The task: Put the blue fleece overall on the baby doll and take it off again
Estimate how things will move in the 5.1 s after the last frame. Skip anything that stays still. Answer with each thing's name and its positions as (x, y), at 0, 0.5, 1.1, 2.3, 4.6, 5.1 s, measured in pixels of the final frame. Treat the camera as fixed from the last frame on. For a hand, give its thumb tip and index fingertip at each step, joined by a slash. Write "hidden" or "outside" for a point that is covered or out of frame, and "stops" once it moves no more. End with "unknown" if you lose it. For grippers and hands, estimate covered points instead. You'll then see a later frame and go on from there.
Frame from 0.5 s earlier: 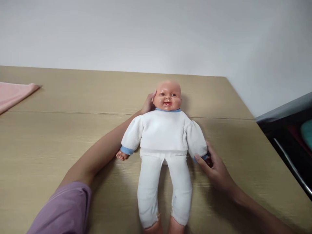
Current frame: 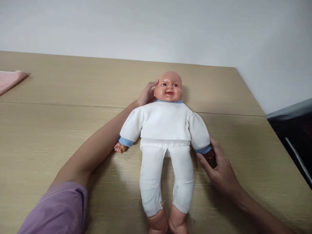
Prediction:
left hand: (154, 78)/(163, 81) (154, 78)/(163, 78) (156, 80)/(162, 77) (161, 80)/(169, 88) outside unknown
right hand: (197, 152)/(202, 137) (197, 153)/(200, 139) (197, 153)/(199, 140) (197, 152)/(199, 139) (231, 231)/(218, 217) unknown

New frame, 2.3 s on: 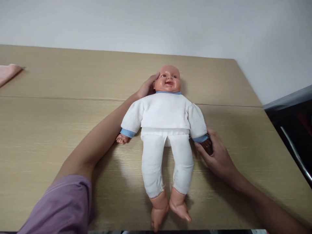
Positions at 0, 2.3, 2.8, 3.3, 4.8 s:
blue fleece overall: hidden (197, 220) hidden (242, 175) (193, 152)
left hand: (160, 72)/(168, 81) outside outside unknown
right hand: (196, 142)/(198, 130) (227, 212)/(215, 201) unknown

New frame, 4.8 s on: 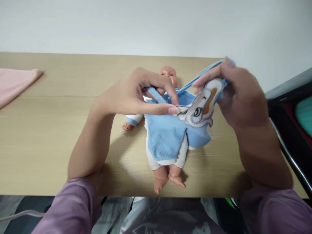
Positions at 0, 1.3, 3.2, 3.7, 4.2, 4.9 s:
blue fleece overall: (180, 124) (179, 114) (183, 117) (188, 111) (190, 110) (173, 159)
right hand: (210, 63)/(188, 93) (194, 126)/(183, 105) (191, 147)/(178, 131) (194, 118)/(186, 111) (184, 135)/(182, 105) (170, 157)/(169, 146)

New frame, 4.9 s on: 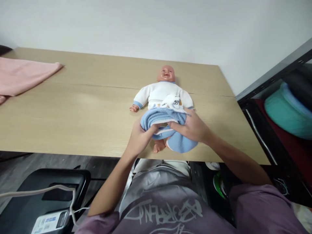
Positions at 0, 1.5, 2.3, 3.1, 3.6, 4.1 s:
blue fleece overall: (168, 124) (162, 133) (164, 121) (168, 119) (167, 123) (168, 123)
left hand: (162, 122)/(160, 119) (151, 134)/(148, 134) (149, 120)/(149, 117) (154, 106)/(150, 106) (174, 113)/(168, 110) (177, 116)/(175, 102)
right hand: (166, 122)/(166, 117) (158, 132)/(161, 129) (162, 123)/(164, 119) (179, 115)/(174, 112) (177, 113)/(181, 110) (180, 114)/(178, 122)

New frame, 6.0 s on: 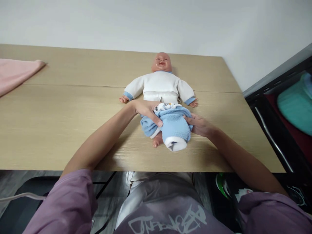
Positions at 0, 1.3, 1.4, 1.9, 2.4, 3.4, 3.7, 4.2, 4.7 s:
blue fleece overall: (169, 125) (169, 118) (168, 118) (171, 118) (175, 130) (179, 136) (179, 132) (181, 121) (174, 122)
left hand: (161, 130)/(173, 120) (167, 134)/(179, 123) (164, 134)/(178, 125) (177, 126)/(182, 115) (179, 127)/(177, 123) (173, 137)/(182, 121) (175, 135)/(178, 119) (176, 130)/(179, 112) (172, 132)/(168, 124)

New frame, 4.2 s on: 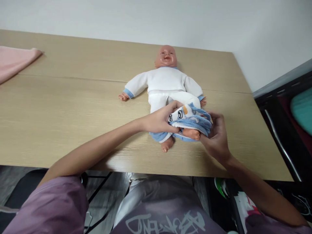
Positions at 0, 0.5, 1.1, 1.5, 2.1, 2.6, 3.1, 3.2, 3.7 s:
blue fleece overall: (185, 122) (178, 122) (170, 118) (166, 116) (163, 117) (165, 111) (167, 110) (166, 110) (166, 114)
left hand: (180, 132)/(184, 113) (176, 134)/(171, 124) (159, 114)/(155, 112) (154, 112)/(150, 109) (148, 102)/(144, 104) (151, 93)/(147, 97) (148, 90)/(144, 95) (148, 91)/(144, 95) (145, 106)/(146, 103)
right hand: (190, 131)/(201, 117) (188, 132)/(186, 122) (186, 101)/(185, 104) (179, 99)/(181, 103) (182, 106)/(186, 111) (181, 95)/(185, 100) (184, 92)/(180, 94) (184, 93)/(180, 94) (184, 110)/(182, 104)

